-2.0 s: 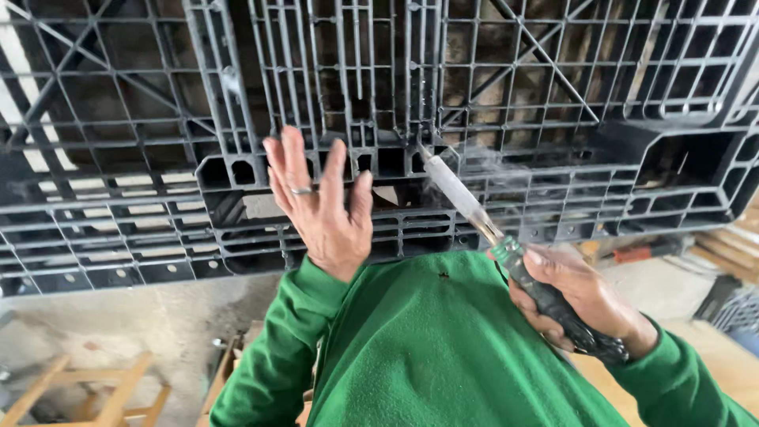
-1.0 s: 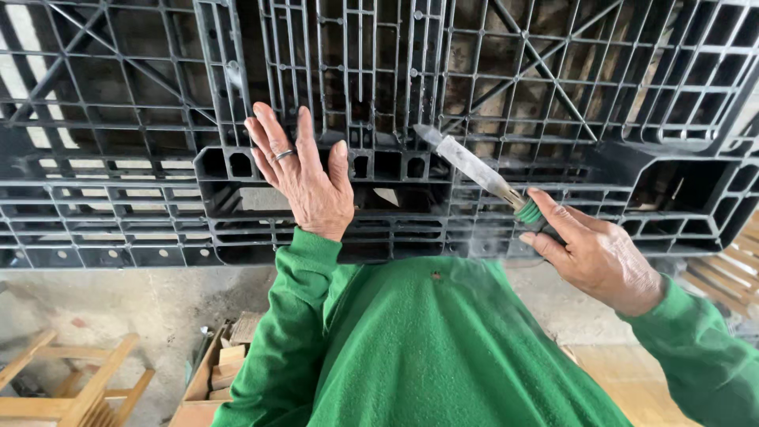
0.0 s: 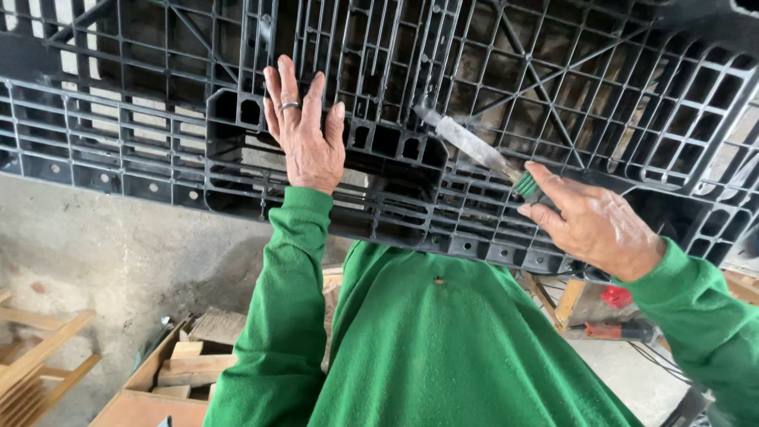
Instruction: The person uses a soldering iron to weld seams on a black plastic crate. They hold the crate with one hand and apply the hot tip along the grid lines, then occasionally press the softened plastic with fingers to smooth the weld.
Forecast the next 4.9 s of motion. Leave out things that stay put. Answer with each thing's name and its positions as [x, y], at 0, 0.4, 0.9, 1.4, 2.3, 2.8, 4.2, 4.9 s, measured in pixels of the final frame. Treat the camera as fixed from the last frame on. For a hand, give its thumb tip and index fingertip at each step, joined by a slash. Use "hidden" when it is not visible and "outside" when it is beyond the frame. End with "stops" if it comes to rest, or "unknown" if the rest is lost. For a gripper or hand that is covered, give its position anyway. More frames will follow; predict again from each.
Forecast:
soldering iron with green and black handle: [521, 180] [511, 177] [507, 192] [515, 186] [502, 227] [490, 222] [527, 182] [541, 174]
right hand: [524, 213]/[531, 160] [515, 212]/[523, 162] [512, 225]/[511, 173] [523, 218]/[524, 168] [527, 232]/[493, 235] [528, 222]/[479, 229] [534, 216]/[536, 165] [560, 214]/[546, 163]

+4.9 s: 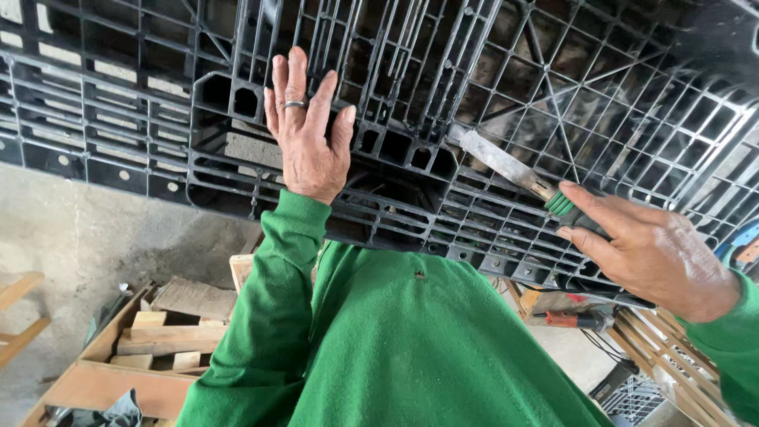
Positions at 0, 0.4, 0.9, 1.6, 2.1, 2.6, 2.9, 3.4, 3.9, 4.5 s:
soldering iron with green and black handle: [555, 202] [534, 177] [505, 159] [504, 160] [496, 161] [495, 157] [496, 167] [511, 243] [522, 251] [525, 290]
left hand: [351, 108]/[335, 75] [354, 106]/[339, 75] [354, 109]/[340, 80] [358, 109]/[343, 79] [356, 108]/[342, 77] [335, 105]/[332, 75] [321, 101]/[321, 59] [381, 244]/[385, 226] [323, 295]/[325, 284] [370, 263]/[376, 249]
right hand: [569, 246]/[562, 191] [540, 209]/[540, 159] [520, 190]/[514, 146] [512, 191]/[505, 147] [508, 187]/[498, 146] [506, 188]/[499, 144] [511, 191]/[497, 172] [484, 268]/[498, 247] [490, 254]/[510, 235] [489, 291]/[518, 269]

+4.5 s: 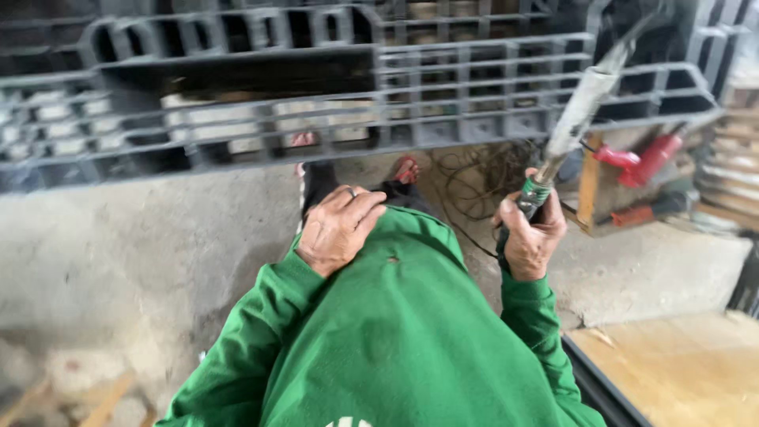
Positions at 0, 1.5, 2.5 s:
soldering iron with green and black handle: [538, 185] [546, 199] [472, 87]
left hand: [378, 211]/[378, 197] [447, 64]/[486, 27] [82, 166]/[108, 145]
right hand: [504, 200]/[526, 169] [519, 213]/[538, 193] [450, 110]/[463, 95]

